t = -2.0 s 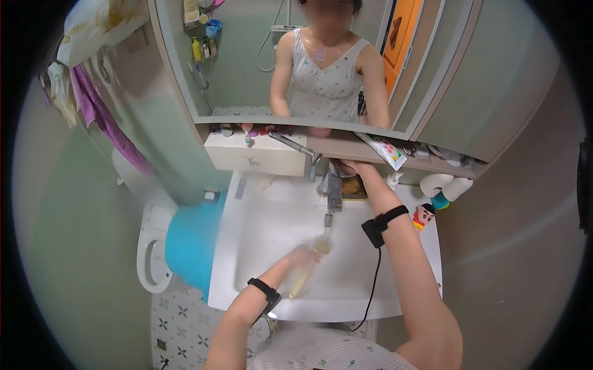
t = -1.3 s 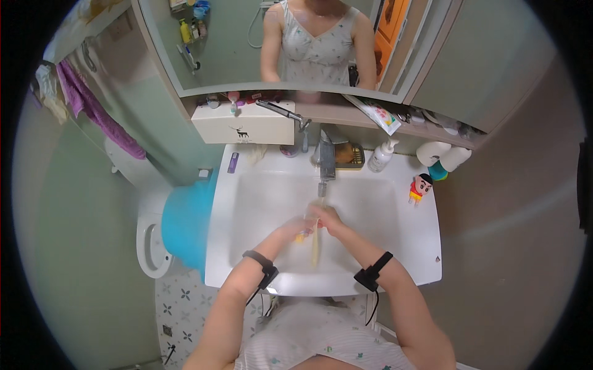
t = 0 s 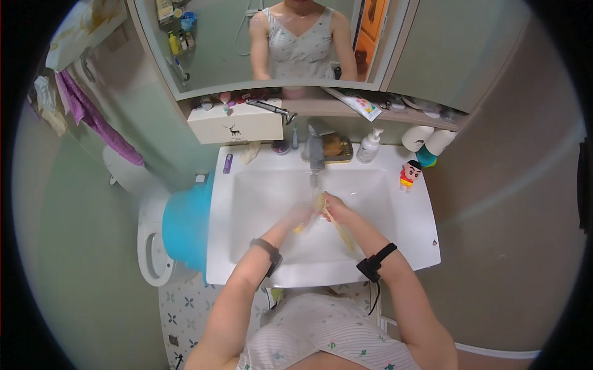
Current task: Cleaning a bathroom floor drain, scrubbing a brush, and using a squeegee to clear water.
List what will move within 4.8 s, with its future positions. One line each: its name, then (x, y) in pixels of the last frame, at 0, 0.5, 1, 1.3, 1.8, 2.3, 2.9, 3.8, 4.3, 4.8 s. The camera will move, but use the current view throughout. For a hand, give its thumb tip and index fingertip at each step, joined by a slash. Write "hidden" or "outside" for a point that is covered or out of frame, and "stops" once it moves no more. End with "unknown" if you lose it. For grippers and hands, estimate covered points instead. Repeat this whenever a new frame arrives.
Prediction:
pale yellow long-handled scrub brush: (333, 220) (332, 214) (339, 204) (334, 223) (325, 214) (357, 189) (343, 210) (331, 221) (339, 215) (331, 217)
small toothbrush with yellow end: (301, 226) (296, 226) (293, 225) (292, 225) (288, 228) (278, 204) (282, 212) (286, 222) (292, 218) (296, 225)
left hand: (316, 207)/(311, 215) (305, 199)/(308, 212) (322, 202)/(316, 208) (307, 209)/(303, 211) (293, 197)/(299, 210) (280, 185)/(286, 195) (325, 207)/(318, 215) (294, 204)/(297, 211) (304, 196)/(301, 207) (310, 206)/(306, 210)
right hand: (324, 191)/(315, 204) (318, 190)/(316, 194) (336, 188)/(331, 200) (322, 188)/(312, 203) (318, 188)/(308, 198) (350, 172)/(342, 179) (335, 194)/(336, 210) (308, 204)/(306, 206) (324, 190)/(320, 201) (325, 191)/(318, 204)

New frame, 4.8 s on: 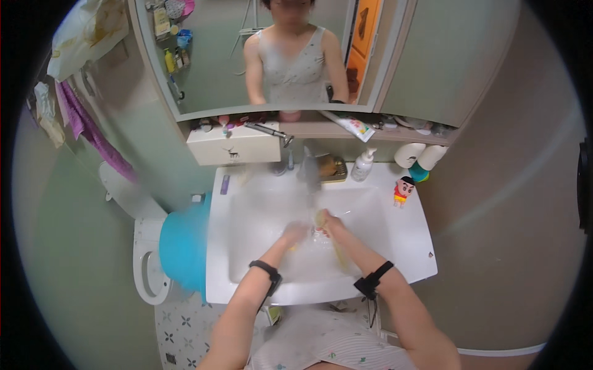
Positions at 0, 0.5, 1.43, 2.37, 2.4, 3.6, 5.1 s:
pale yellow long-handled scrub brush: (330, 236) (329, 244) (336, 241) (342, 243) (339, 245) (357, 247) (356, 253)
small toothbrush with yellow end: (296, 244) (296, 246) (306, 239) (294, 241) (292, 241) (262, 246) (269, 256)
left hand: (309, 225)/(305, 229) (298, 210)/(302, 230) (313, 217)/(309, 228) (309, 222)/(304, 227) (304, 223)/(299, 226) (267, 246)/(267, 248) (269, 254)/(269, 253)
right hand: (323, 210)/(317, 223) (323, 214)/(312, 226) (325, 214)/(318, 227) (328, 210)/(324, 222) (322, 211)/(318, 223) (339, 240)/(344, 242) (335, 237)/(338, 238)

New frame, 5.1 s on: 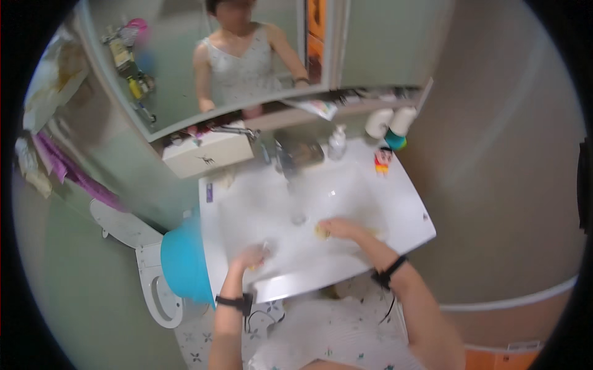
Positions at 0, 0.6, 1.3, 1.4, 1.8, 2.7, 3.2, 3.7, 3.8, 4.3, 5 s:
pale yellow long-handled scrub brush: (343, 230) (300, 233) (237, 332) (239, 342) outside (285, 227) (244, 268) (260, 252) (265, 254) (295, 253) (289, 237)
small toothbrush with yellow end: (261, 255) (248, 275) outside outside outside (269, 211) (225, 264) (217, 214) (192, 184) (183, 141) (179, 145)
left hand: (260, 254)/(260, 253) (246, 286)/(248, 276) outside outside outside (211, 335)/(215, 330) (218, 276)/(221, 272) (196, 215)/(202, 216) (178, 189)/(185, 191) (171, 142)/(171, 150) (168, 159)/(158, 156)
right hand: (318, 220)/(321, 220) (297, 241)/(292, 228) (241, 338)/(233, 333) (235, 345)/(236, 342) outside (270, 226)/(272, 227) (227, 270)/(227, 265) (242, 245)/(241, 243) (249, 243)/(248, 242) (281, 240)/(280, 245) (286, 227)/(285, 237)

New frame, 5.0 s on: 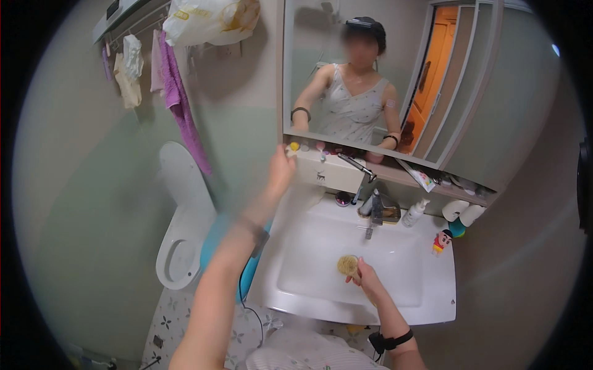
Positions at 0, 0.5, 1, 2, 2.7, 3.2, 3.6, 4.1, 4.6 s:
pale yellow long-handled scrub brush: (353, 270) (351, 262) (148, 339) (102, 363) (104, 366) (108, 369) (103, 361) (104, 365) (105, 366)
left hand: (290, 156)/(281, 148) (216, 288)/(212, 283) outside outside outside outside outside stops
right hand: (355, 262)/(349, 269) (342, 264)/(349, 263) (150, 339)/(152, 337) (100, 364)/(103, 366) (104, 367)/(105, 364) (106, 369)/(108, 367) (104, 363)/(104, 361) (103, 367)/(104, 363) (104, 368)/(104, 367)

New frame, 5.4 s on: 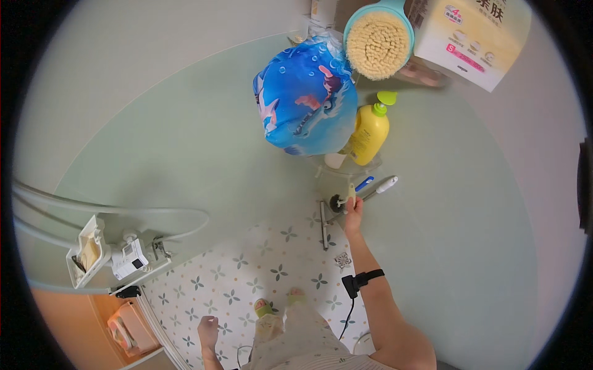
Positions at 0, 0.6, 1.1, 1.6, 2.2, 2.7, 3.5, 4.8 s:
pale yellow long-handled scrub brush: (349, 199) (334, 212) (333, 192) (330, 193) (327, 192) (341, 194) stops
left hand: (215, 321)/(213, 319) (215, 320)/(213, 318) (213, 320)/(211, 319) (212, 321)/(209, 320) (210, 324)/(207, 322) (212, 325)/(209, 323) (217, 321)/(213, 321) (114, 297)/(114, 299)
right hand: (351, 199)/(350, 197) (344, 195)/(342, 197) (337, 190)/(334, 190) (336, 190)/(333, 189) (338, 190)/(336, 185) (344, 190)/(348, 184) (349, 239)/(350, 229) (173, 233)/(176, 228)

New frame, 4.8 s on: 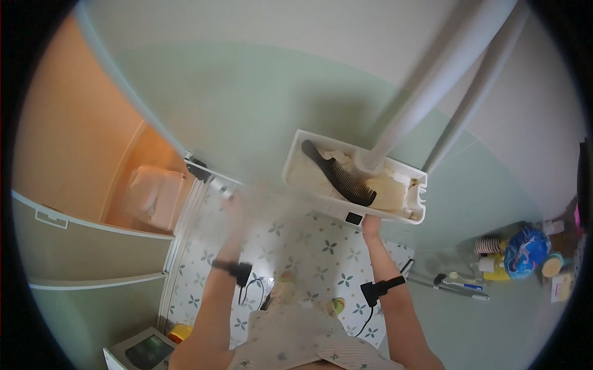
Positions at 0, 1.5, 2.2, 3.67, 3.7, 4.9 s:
white handheld sprayer with coiled hose: (225, 191) (266, 275) (238, 273) (200, 255) (198, 253) (217, 273)
left hand: (236, 195)/(234, 196) (262, 267)/(266, 268) (222, 275)/(226, 274) (202, 258)/(206, 258) (202, 258)/(206, 258) (211, 274)/(213, 273)
right hand: (366, 207)/(366, 203) (280, 272)/(284, 266) (230, 270)/(235, 269) (207, 243)/(201, 245) (205, 241)/(199, 245) (222, 257)/(220, 259)

